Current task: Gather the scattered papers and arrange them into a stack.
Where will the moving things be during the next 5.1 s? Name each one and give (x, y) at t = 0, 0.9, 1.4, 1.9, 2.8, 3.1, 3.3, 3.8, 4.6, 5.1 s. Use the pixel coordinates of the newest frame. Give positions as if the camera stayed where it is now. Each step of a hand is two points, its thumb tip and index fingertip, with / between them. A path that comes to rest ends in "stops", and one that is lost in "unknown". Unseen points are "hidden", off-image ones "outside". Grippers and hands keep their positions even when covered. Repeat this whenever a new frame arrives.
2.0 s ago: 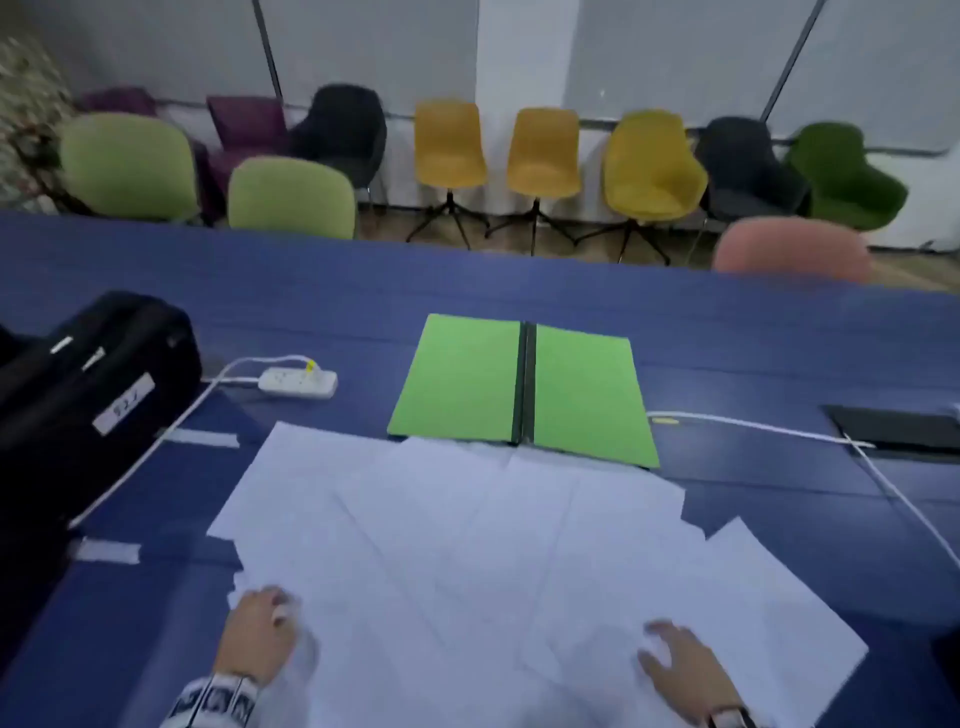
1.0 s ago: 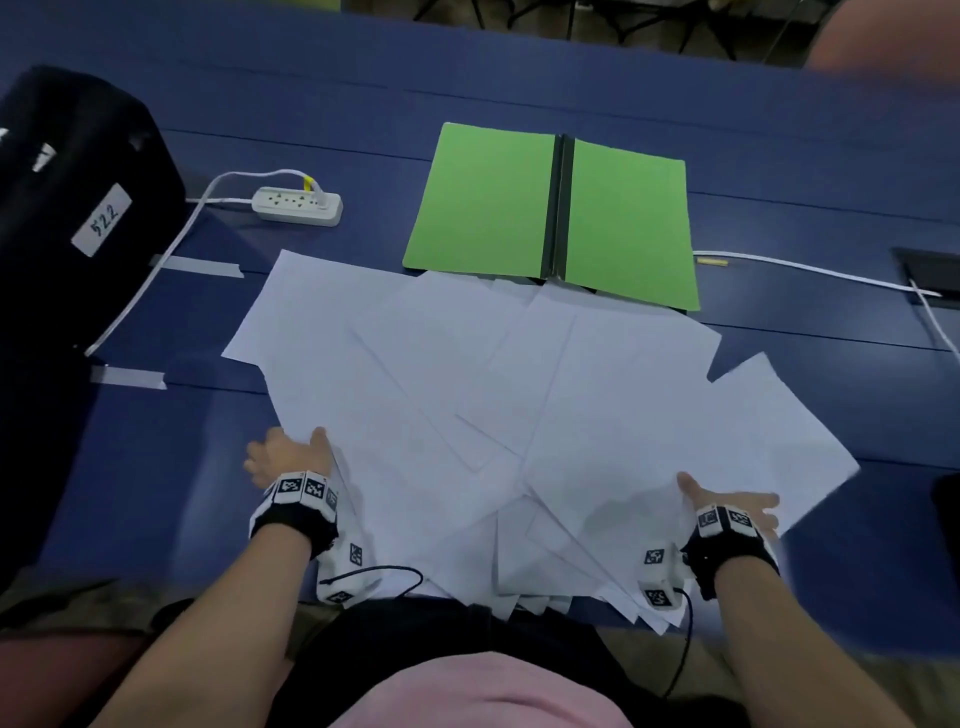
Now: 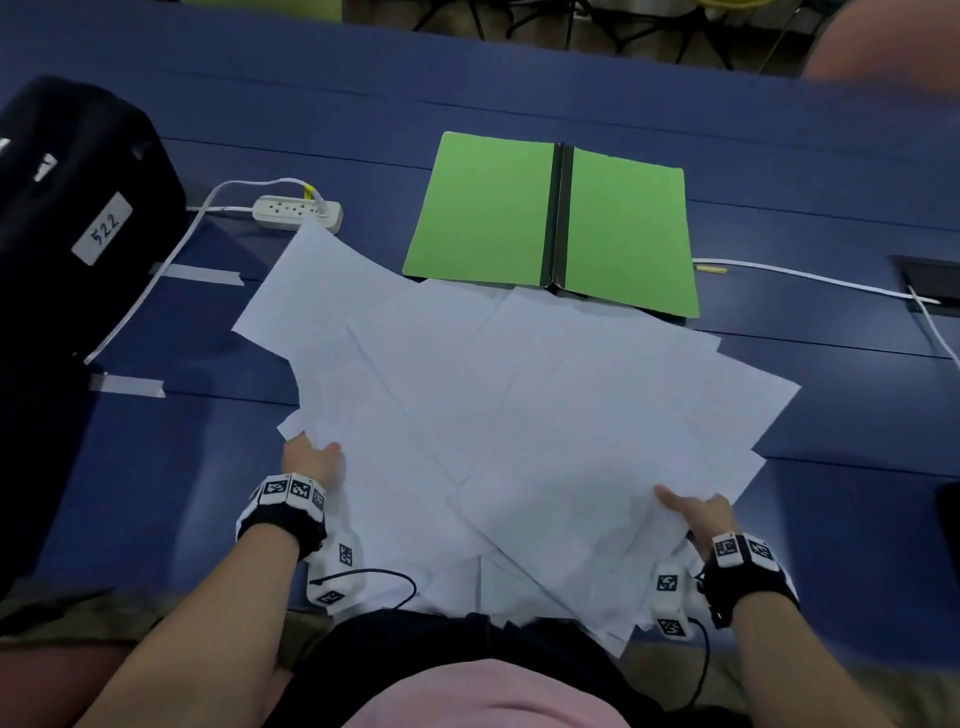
white paper sheets: (507, 443) (502, 444) (495, 443) (471, 441) (469, 439) (464, 443) (470, 444) (472, 442) (465, 443) (463, 443)
left hand: (331, 450)/(329, 447) (360, 430)/(336, 431) (313, 456)/(307, 455) (319, 429)/(325, 439) (349, 414)/(342, 422) (346, 441)/(335, 445) (348, 433)/(335, 441) (327, 433)/(327, 435) (350, 440)/(338, 438) (353, 439)/(319, 439)
right hand: (650, 487)/(679, 506) (625, 457)/(705, 460) (600, 453)/(644, 454) (534, 436)/(554, 426) (598, 449)/(589, 436) (554, 443)/(555, 445) (580, 430)/(582, 427) (599, 441)/(606, 436) (518, 413)/(520, 408) (516, 439)/(529, 423)

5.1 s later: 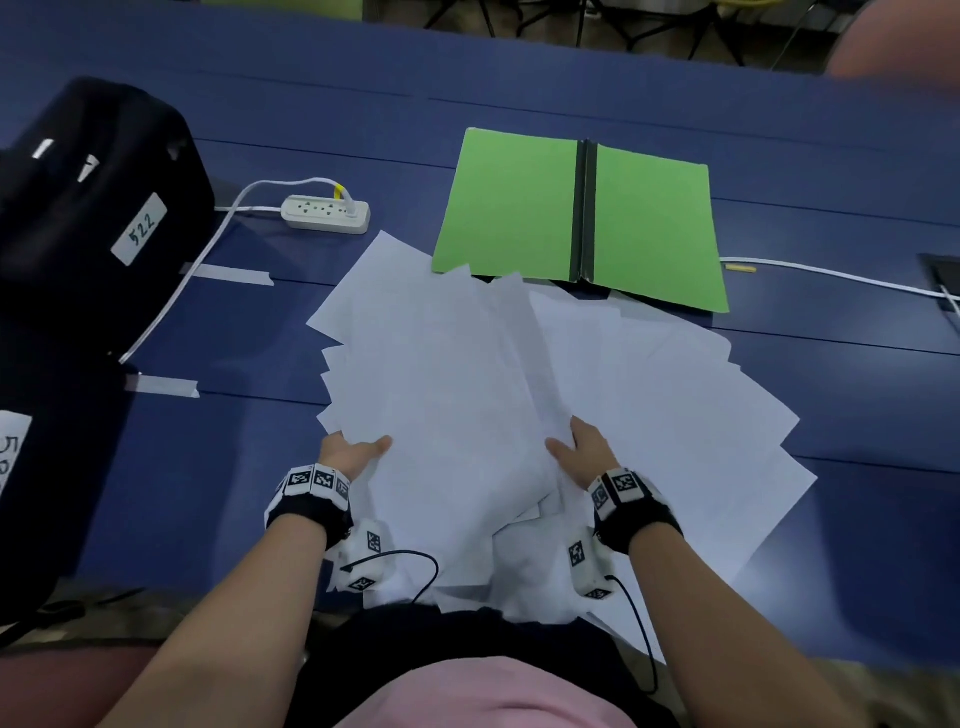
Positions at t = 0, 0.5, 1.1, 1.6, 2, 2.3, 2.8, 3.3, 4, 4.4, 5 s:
white paper sheets: (498, 443) (511, 448) (523, 427) (507, 445) (524, 446) (529, 444) (552, 411) (564, 417) (516, 445) (505, 445) (524, 437)
left hand: (389, 440)/(353, 439) (379, 442)/(355, 444) (371, 452)/(359, 448) (397, 409)/(356, 434) (427, 432)/(371, 438) (403, 455)/(379, 439) (374, 462)/(373, 451) (372, 458)/(371, 450) (406, 410)/(363, 434) (401, 456)/(378, 450) (408, 453)/(378, 450)
right hand: (551, 439)/(562, 423) (593, 451)/(601, 432) (696, 400)/(684, 381) (549, 433)/(556, 425) (685, 482)/(740, 498) (684, 480)/(700, 473) (758, 376)/(761, 376) (811, 417)/(812, 392) (594, 433)/(609, 427) (567, 440)/(564, 444) (634, 436)/(684, 437)

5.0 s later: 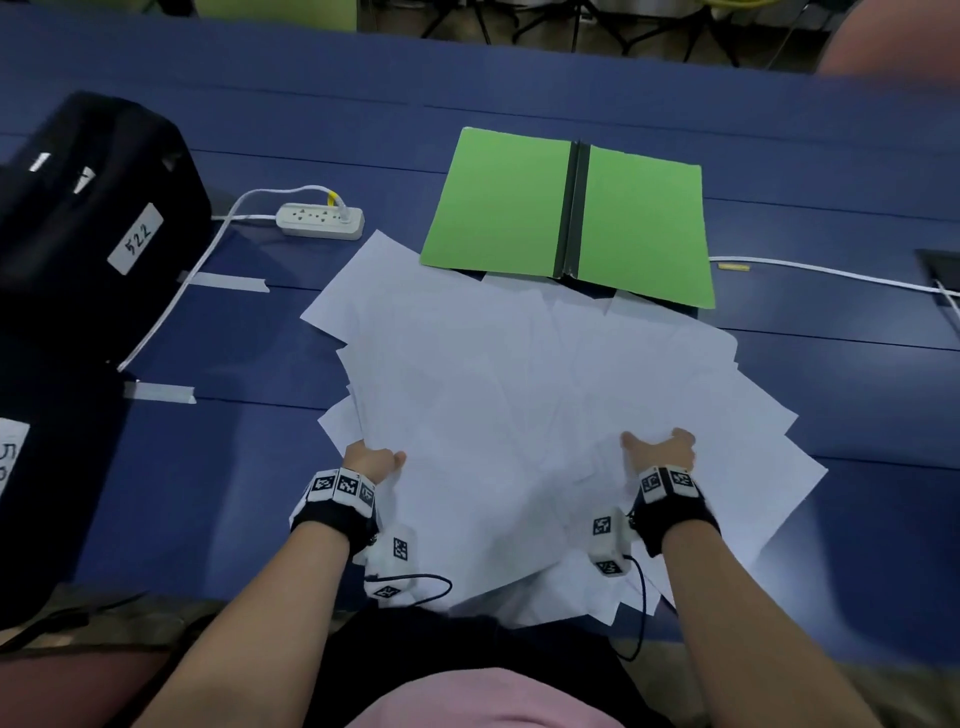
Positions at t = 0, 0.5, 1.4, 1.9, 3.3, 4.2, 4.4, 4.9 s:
white paper sheets: (518, 438) (522, 439) (515, 435) (506, 449) (521, 438) (484, 438) stops
left hand: (401, 455)/(372, 453) (394, 458)/(374, 459) (419, 414)/(369, 435) (404, 428)/(360, 453) (392, 438)/(372, 459) (406, 403)/(385, 428) (411, 422)/(379, 444) (389, 442)/(361, 442)
right hand: (627, 436)/(677, 436) (647, 451)/(656, 448) (561, 400)/(577, 401) (526, 456)/(542, 452) (676, 477)/(674, 480) (566, 445)/(576, 434) (549, 451)/(558, 433) (593, 414)/(632, 405)

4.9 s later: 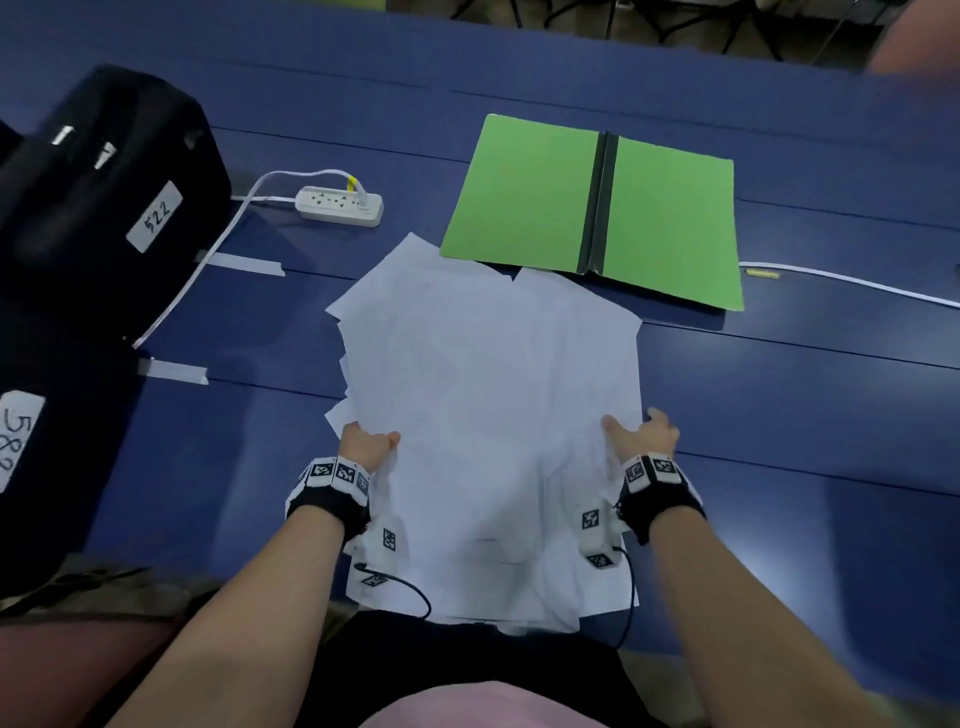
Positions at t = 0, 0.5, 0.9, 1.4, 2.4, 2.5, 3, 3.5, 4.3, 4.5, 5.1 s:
white paper sheets: (487, 435) (489, 437) (499, 441) (492, 439) (501, 434) (502, 434) (502, 435) (489, 427) (504, 436) (502, 454) (529, 448)
left hand: (397, 435)/(369, 433) (414, 428)/(389, 427) (421, 427)/(389, 432) (408, 430)/(399, 434) (422, 303)/(423, 312) (416, 311)/(405, 307) (417, 306)/(404, 306) (333, 241)/(329, 235) (371, 305)/(377, 313) (416, 363)/(412, 371) (377, 439)/(343, 432)
right hand: (606, 419)/(647, 412) (607, 394)/(611, 412) (639, 401)/(641, 393) (610, 405)/(608, 420) (592, 456)/(600, 451) (592, 455)/(599, 450) (590, 457)/(600, 453) (589, 452)/(590, 445) (600, 441)/(599, 462) (606, 407)/(601, 439) (613, 468)/(624, 466)

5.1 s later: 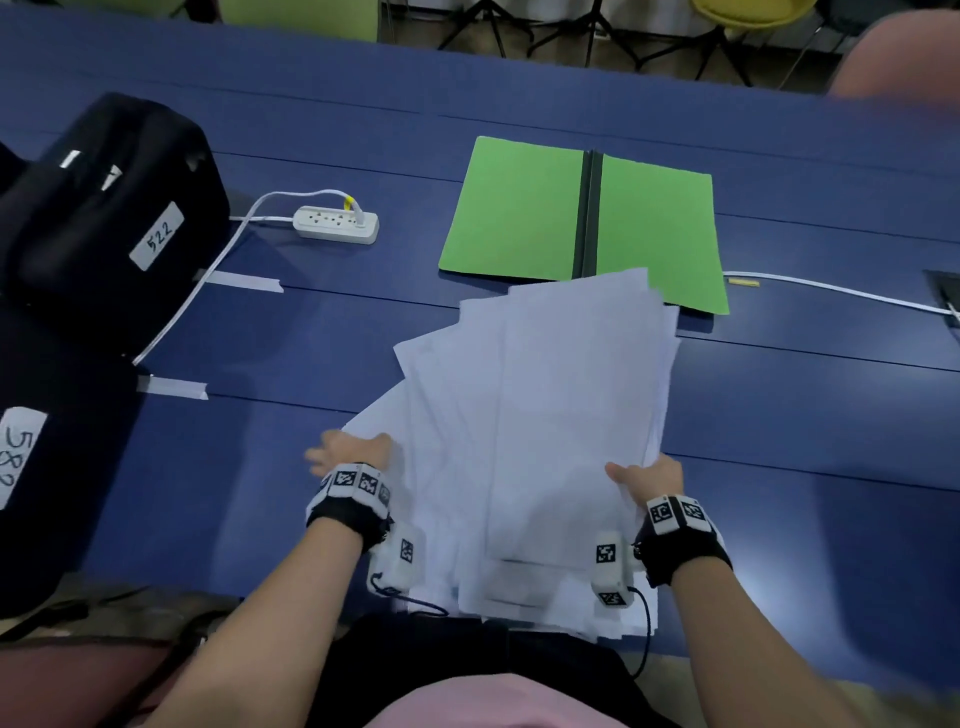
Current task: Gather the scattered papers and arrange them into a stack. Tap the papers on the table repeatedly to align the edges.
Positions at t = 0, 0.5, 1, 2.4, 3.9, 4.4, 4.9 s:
white paper sheets: (528, 453) (524, 450) (504, 457) (556, 319) (597, 289) (595, 282) (605, 267)
left hand: (378, 449)/(343, 443) (402, 404)/(387, 420) (449, 429)/(428, 438) (494, 346)/(461, 331) (490, 356)/(487, 292) (495, 328)/(493, 298) (506, 340)/(505, 300)
right hand: (610, 471)/(621, 468) (604, 468)/(613, 441) (562, 453)/(597, 437) (609, 387)/(633, 378) (649, 355)/(663, 353) (653, 350)/(666, 327) (675, 337)/(683, 320)

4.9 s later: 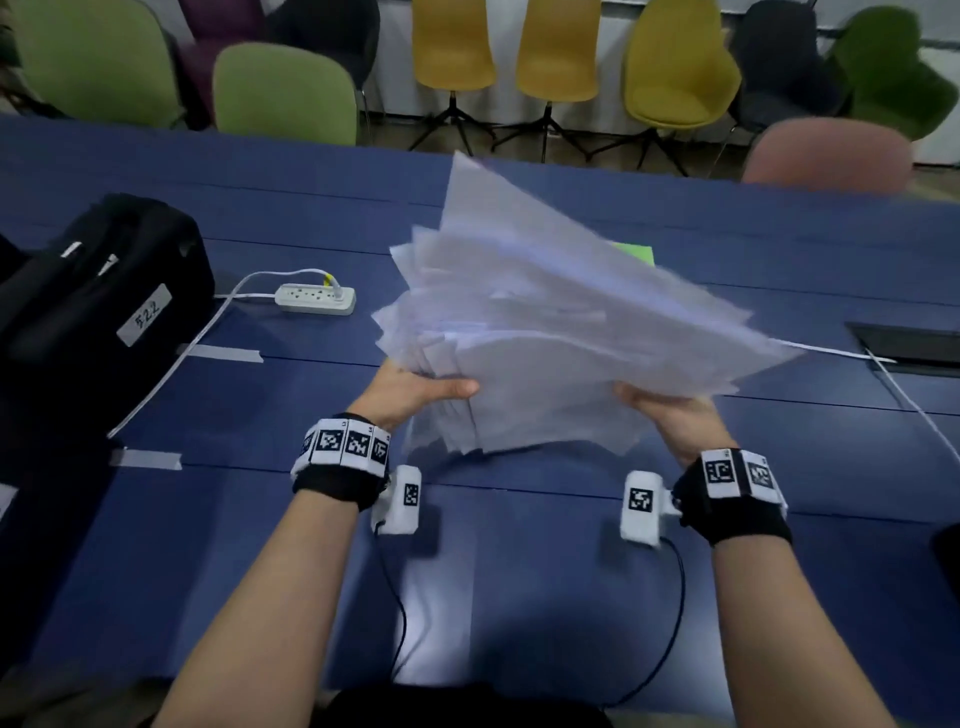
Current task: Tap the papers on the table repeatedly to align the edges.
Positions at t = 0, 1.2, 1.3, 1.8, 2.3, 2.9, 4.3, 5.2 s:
white paper sheets: (552, 327) (555, 341) (554, 344) (565, 356) (569, 363) (576, 377) (561, 378) (566, 377)
left hand: (469, 395)/(467, 359) (506, 357)/(493, 347) (498, 330)/(476, 323) (477, 268)/(448, 327) (536, 267)/(488, 323) (565, 265)/(507, 309) (508, 360)/(487, 331) (533, 290)/(500, 329)
right hand: (618, 385)/(625, 371) (598, 381)/(614, 370) (595, 388)/(611, 377) (602, 409)/(621, 371) (602, 419)/(616, 381) (601, 414)/(616, 379) (674, 348)/(649, 357) (636, 319)/(638, 334)

